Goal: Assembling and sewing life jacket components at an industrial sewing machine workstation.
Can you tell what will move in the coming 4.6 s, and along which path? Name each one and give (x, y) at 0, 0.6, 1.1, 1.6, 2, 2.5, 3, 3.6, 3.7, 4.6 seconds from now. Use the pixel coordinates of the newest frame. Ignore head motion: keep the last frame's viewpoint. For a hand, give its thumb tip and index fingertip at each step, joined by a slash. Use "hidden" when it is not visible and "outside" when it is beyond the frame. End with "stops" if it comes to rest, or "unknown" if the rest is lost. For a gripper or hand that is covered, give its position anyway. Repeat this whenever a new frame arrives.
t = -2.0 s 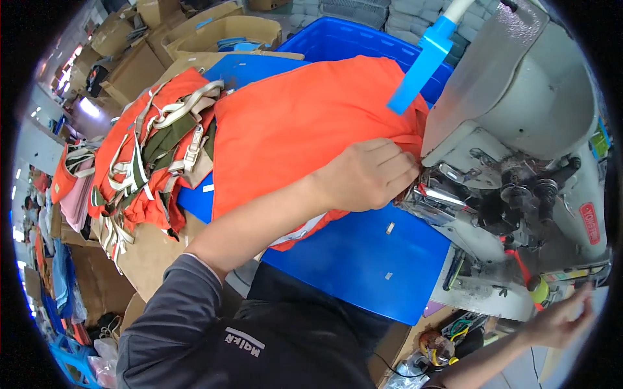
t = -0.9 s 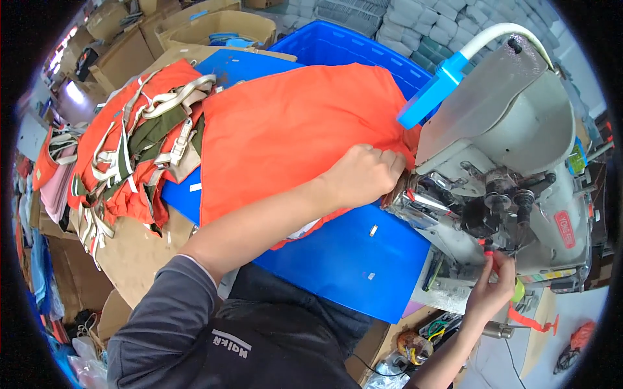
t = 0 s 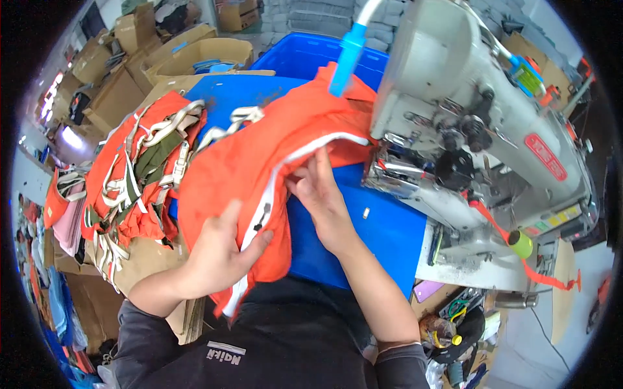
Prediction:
orange life jacket panel with white zipper and green lining: (263, 175) (340, 212) (319, 194) (328, 205) (265, 187) (315, 200) (299, 216) (292, 188) (292, 186) (356, 224)
left hand: (265, 229)/(250, 206) (306, 279)/(299, 214) (338, 111)/(292, 112) (216, 182)/(214, 139) (204, 250)/(186, 217) (323, 193)/(288, 135) (355, 248)/(360, 189) (361, 246)/(396, 210) (362, 244)/(397, 208) (360, 225)/(349, 196)
right hand: (295, 187)/(315, 144) (289, 318)/(301, 263) (314, 269)/(325, 244) (349, 234)/(368, 208) (266, 279)/(272, 241) (283, 291)/(319, 236) (370, 241)/(402, 205) (372, 230)/(385, 218) (371, 230)/(383, 218) (346, 231)/(361, 231)

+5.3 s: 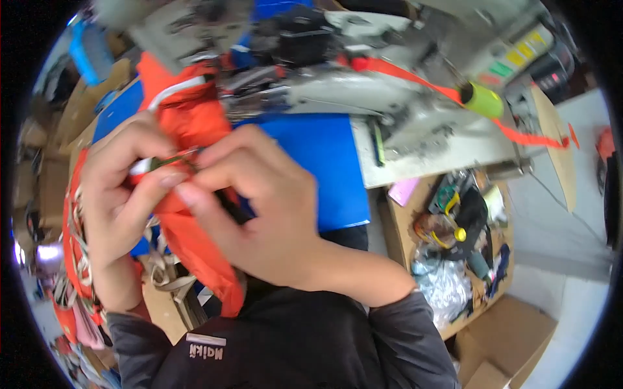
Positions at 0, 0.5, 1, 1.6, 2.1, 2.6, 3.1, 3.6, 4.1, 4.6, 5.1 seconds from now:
orange life jacket panel with white zipper and green lining: (190, 175) (148, 184) (146, 180) (148, 179) (161, 177) (201, 177) (201, 171) (206, 167) stops
left hand: (178, 175)/(166, 161) (218, 194)/(209, 173) (212, 195)/(201, 174) (214, 190)/(203, 171) (228, 176)/(220, 160) (252, 107)/(249, 116) (258, 100)/(257, 119) (255, 102)/(260, 114) (251, 96)/(257, 106) (251, 96)/(261, 105) (251, 95)/(261, 101)
right hand: (194, 191)/(205, 185) (226, 198)/(239, 196) (224, 197)/(241, 197) (239, 187)/(244, 175) (251, 171)/(258, 162) (268, 104)/(273, 105) (269, 102)/(278, 120) (267, 101)/(271, 117) (269, 97)/(272, 113) (273, 96)/(277, 110) (270, 93)/(278, 113)

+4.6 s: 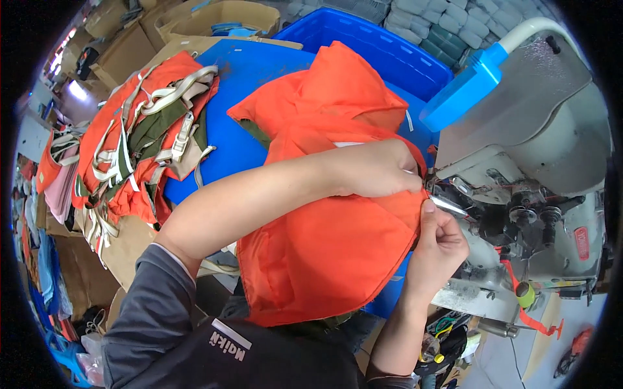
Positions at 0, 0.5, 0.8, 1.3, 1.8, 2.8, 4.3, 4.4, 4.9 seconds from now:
orange life jacket panel with white zipper and green lining: (331, 199) (328, 199) (326, 196) (321, 198) (333, 194) (349, 186) (329, 175) (331, 176) (351, 189)
left hand: (416, 187)/(408, 191) (413, 182)/(407, 185) (412, 183)/(407, 188) (408, 181)/(395, 186) (375, 278)/(392, 232) (388, 240)/(402, 211) (273, 177)/(266, 135) (276, 180)/(274, 142) (336, 248)/(357, 233)
right hand: (431, 202)/(422, 211) (432, 199)/(421, 214) (584, 309)/(591, 302) (517, 285)/(521, 271) (384, 238)/(392, 224) (394, 240)/(408, 224) (363, 265)/(384, 251) (359, 263)/(386, 247) (350, 275)/(399, 250)

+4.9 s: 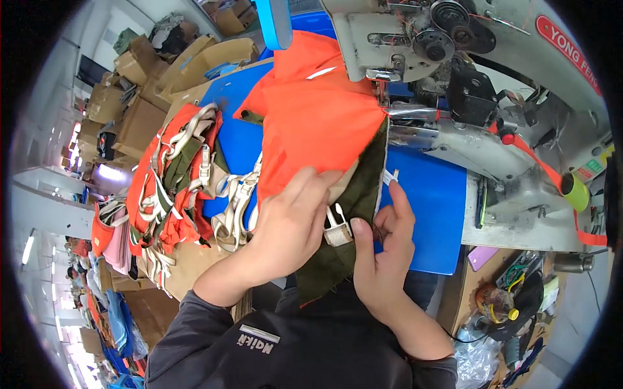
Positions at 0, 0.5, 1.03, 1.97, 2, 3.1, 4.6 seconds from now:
orange life jacket panel with white zipper and green lining: (316, 141) (323, 151) (318, 149) (321, 140) (321, 139) (321, 113) (328, 161)
left hand: (324, 198)/(339, 177) (349, 226)/(361, 174) (356, 220)/(367, 165) (379, 223)/(386, 163) (380, 219)/(387, 160) (376, 167)/(384, 138) (352, 264)/(363, 230)
right hand: (354, 223)/(397, 184) (371, 222)/(386, 180) (371, 224)/(382, 185) (393, 218)/(400, 176) (393, 216)/(399, 173) (387, 160)/(389, 127) (371, 261)/(374, 240)

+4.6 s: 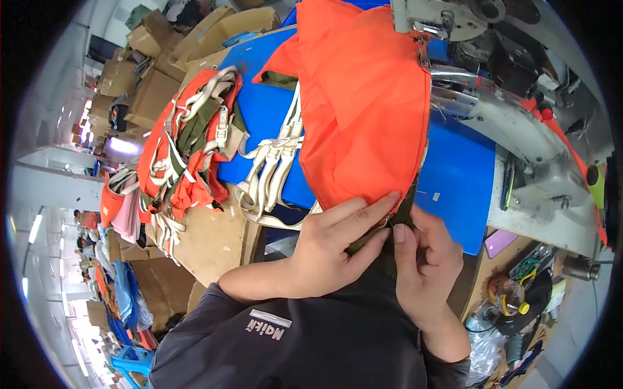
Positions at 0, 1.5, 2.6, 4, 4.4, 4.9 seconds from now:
orange life jacket panel with white zipper and green lining: (360, 117) (351, 79) (353, 59) (357, 73) (360, 70) (357, 75)
left hand: (379, 231)/(395, 193) (408, 161)/(420, 117) (400, 120)/(402, 101) (395, 155)/(409, 125) (397, 146)/(403, 125) (400, 178)/(426, 129)
right hand: (400, 229)/(404, 205) (426, 143)/(421, 118) (418, 141)/(419, 116) (424, 146)/(424, 129) (415, 146)/(415, 126) (420, 159)/(420, 133)

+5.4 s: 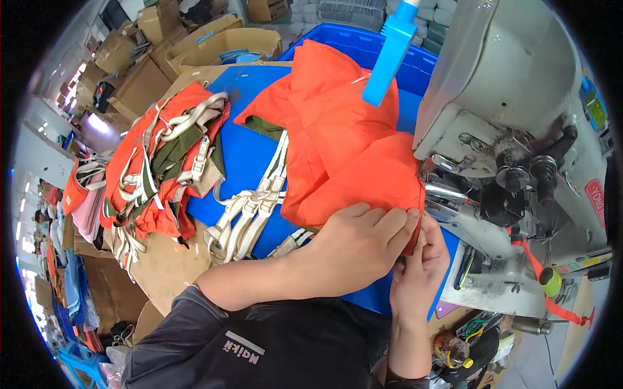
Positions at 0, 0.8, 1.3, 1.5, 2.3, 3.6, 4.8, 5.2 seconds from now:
orange life jacket panel with white zipper and green lining: (346, 141) (339, 130) (343, 132) (336, 129) (337, 131) (328, 122) (335, 106) (335, 106)
cream webbing straps with buckle: (197, 117) (197, 117) (197, 117) (197, 117) (197, 117) hidden (156, 146) (204, 154)
left hand: (385, 250)/(412, 210) (394, 223)/(419, 195) (392, 222)/(413, 207) (392, 221)/(417, 200) (394, 226)/(415, 199) (400, 198)/(412, 173) (164, 161)/(158, 162) (228, 228)/(230, 208)
right hand: (414, 227)/(410, 208) (416, 213)/(413, 204) (414, 216)/(413, 223) (418, 217)/(413, 219) (427, 208)/(414, 222) unknown

